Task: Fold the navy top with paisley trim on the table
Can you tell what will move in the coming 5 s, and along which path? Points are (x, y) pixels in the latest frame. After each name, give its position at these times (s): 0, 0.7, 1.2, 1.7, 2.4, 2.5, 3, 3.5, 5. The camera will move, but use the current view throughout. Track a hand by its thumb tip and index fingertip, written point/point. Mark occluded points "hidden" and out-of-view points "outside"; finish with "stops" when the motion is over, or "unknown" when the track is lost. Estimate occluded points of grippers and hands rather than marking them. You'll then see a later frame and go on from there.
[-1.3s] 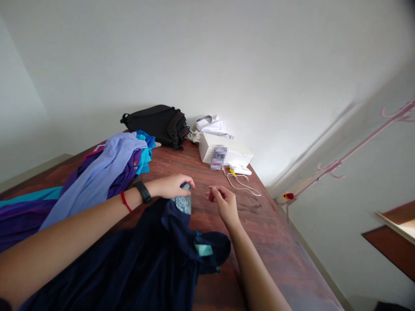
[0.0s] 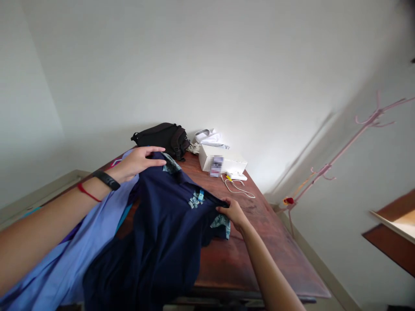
navy top with paisley trim: (167, 232) (209, 277) (206, 259) (193, 251) (194, 245) stops
right hand: (216, 208)/(218, 202) (365, 270)/(353, 254) (252, 194)/(252, 189) (212, 203)/(213, 194) (212, 204)/(214, 194) (213, 204)/(215, 194) (205, 219)/(203, 203) (206, 219)/(204, 203) unknown

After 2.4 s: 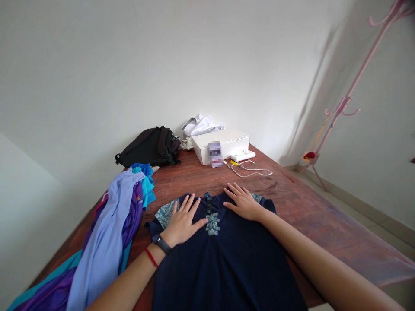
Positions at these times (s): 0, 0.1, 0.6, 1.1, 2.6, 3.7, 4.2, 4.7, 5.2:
left hand: (206, 219)/(200, 198) (206, 220)/(200, 198) (206, 220)/(201, 199) (203, 218)/(196, 198) (175, 211)/(172, 195) (157, 219)/(165, 205) (162, 216)/(169, 204) (156, 221)/(167, 205) (151, 220)/(163, 208)
right hand: (224, 203)/(223, 189) (225, 203)/(224, 189) (220, 229)/(212, 209) (222, 227)/(215, 206) unknown

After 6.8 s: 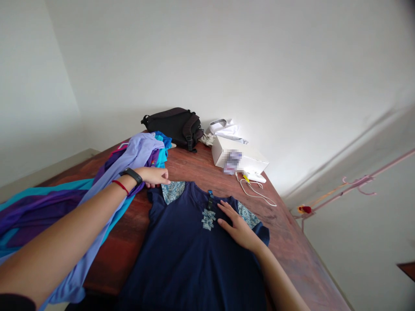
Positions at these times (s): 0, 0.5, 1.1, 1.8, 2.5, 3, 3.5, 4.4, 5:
navy top with paisley trim: (198, 252) (197, 253) (192, 258) (197, 268) (194, 263) (197, 266) stops
left hand: (169, 182)/(166, 181) (165, 187)/(166, 184) (156, 198)/(164, 186) (166, 187)/(173, 181) (173, 194)/(174, 177) (165, 206)/(160, 193) (163, 212)/(156, 208) (158, 207)/(155, 197) (151, 211)/(161, 204)
right hand: (219, 220)/(217, 204) (186, 217)/(183, 200) (163, 233)/(159, 212) (161, 246)/(150, 223) (159, 250)/(152, 223) (163, 246)/(154, 223) (164, 246)/(153, 225) (164, 243)/(156, 213) (163, 246)/(155, 216)

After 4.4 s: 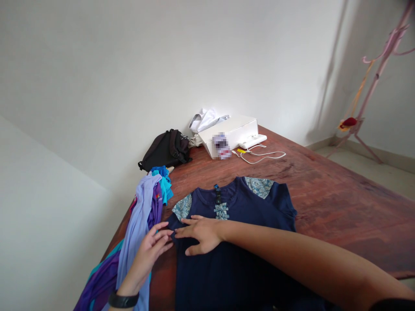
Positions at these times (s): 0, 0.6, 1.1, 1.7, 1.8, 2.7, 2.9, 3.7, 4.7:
left hand: (169, 234)/(169, 225) (170, 239)/(176, 227) (169, 240)/(176, 236) (173, 246)/(178, 230) (174, 246)/(179, 231) (173, 237)/(169, 244) (180, 224)/(182, 219) (203, 207)/(204, 194) (204, 208)/(206, 196)

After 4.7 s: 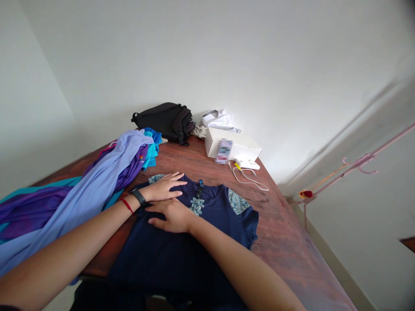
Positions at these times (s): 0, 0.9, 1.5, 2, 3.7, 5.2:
left hand: (181, 193)/(188, 184) (178, 185)/(180, 172) (173, 178)/(175, 170) (171, 176)/(172, 171) (170, 183)/(173, 178) (174, 182)/(180, 177)
right hand: (149, 223)/(143, 211) (150, 221)/(144, 212) (162, 205)/(167, 192) (164, 202)/(169, 186) (164, 202)/(168, 186) (170, 183)/(169, 188)

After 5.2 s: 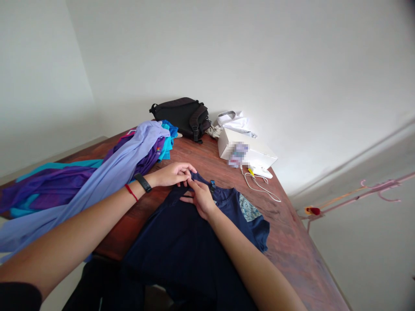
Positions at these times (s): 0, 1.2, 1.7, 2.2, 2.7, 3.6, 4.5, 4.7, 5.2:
left hand: (190, 178)/(196, 174) (185, 173)/(190, 172) (185, 171)/(188, 169) (185, 170)/(189, 170) (184, 171)/(188, 170) (185, 172)/(186, 164) (199, 186)/(202, 183) (200, 187)/(202, 184) (198, 184)/(202, 185)
right hand: (187, 179)/(185, 183) (183, 185)/(185, 185) (179, 189)/(188, 178) (173, 199)/(172, 195) (167, 206)/(163, 196) (170, 200)/(171, 187) unknown

